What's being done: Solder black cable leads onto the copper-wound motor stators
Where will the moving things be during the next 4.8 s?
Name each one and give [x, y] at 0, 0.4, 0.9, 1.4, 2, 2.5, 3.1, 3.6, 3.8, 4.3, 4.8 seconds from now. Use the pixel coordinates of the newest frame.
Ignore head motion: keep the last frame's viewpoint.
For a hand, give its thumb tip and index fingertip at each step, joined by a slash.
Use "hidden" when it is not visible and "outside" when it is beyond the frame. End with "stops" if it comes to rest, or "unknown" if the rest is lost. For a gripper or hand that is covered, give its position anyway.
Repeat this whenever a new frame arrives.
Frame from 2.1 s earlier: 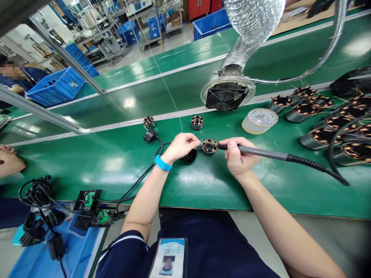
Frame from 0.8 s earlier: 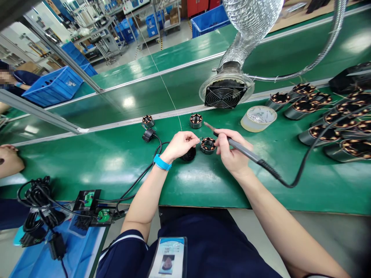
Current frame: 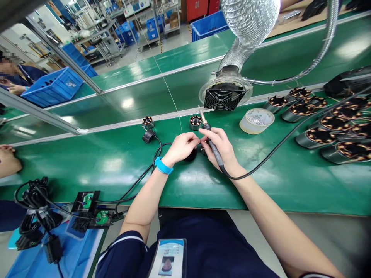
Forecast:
soldering iron: [213, 145] [214, 147] [212, 150] [217, 149] [225, 154] [224, 152] [247, 171] [252, 171] [250, 168] [219, 151] [222, 149]
left hand: [200, 140]/[197, 147] [199, 144]/[198, 147] [202, 145]/[198, 148] [201, 144]/[198, 148] [202, 144]/[198, 148] [205, 145]/[200, 149] [204, 145]/[200, 149] [203, 145]/[200, 149] [203, 145]/[200, 149] [203, 145]/[200, 149] [199, 150]/[196, 154]
right hand: [205, 142]/[199, 130] [206, 144]/[200, 131] [204, 147]/[197, 135] [208, 147]/[205, 136] [206, 151]/[214, 137] [209, 149]/[215, 136] [229, 156]/[218, 159] [234, 155]/[222, 157] [233, 153]/[222, 154] [204, 153]/[209, 134] [209, 153]/[211, 136]

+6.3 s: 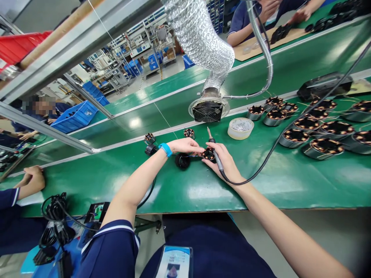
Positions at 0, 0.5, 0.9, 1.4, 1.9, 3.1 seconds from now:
left hand: [205, 154]/[199, 157] [201, 156]/[195, 157] [202, 157]/[191, 156] [212, 158]/[200, 161] [206, 154]/[196, 160] [194, 154]/[191, 156]

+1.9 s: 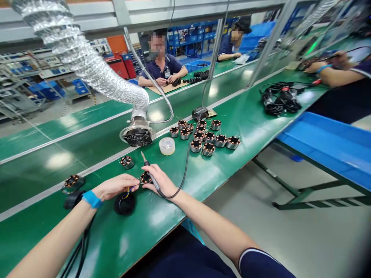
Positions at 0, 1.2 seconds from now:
left hand: [142, 183]/[136, 192] [133, 186]/[130, 190]

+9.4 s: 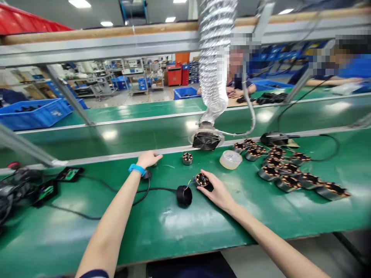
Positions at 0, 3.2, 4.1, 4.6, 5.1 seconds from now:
copper-wound stator: [202, 181] outside stops
copper-wound stator: [187, 158] [184, 155] [199, 167] [198, 155] [200, 156]
copper-wound stator: [268, 173] [268, 173] [268, 173] [270, 169] [221, 194]
right hand: [201, 186]/[201, 171] [182, 160]/[183, 147] [219, 178]/[218, 164] [269, 172]/[269, 169] [234, 197]/[228, 195]

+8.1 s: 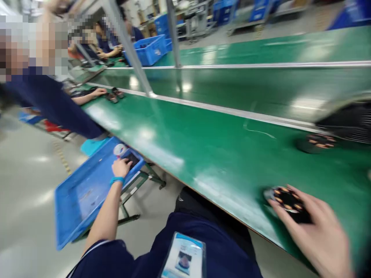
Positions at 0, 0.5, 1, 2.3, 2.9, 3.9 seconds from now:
copper-wound stator: [299, 200] [297, 199] [300, 198] [317, 199] stops
left hand: [132, 161]/[130, 162] [131, 157]/[130, 160] [128, 158]/[127, 159] [297, 176]/[296, 174] [302, 188]/[300, 189] [294, 171]/[296, 172]

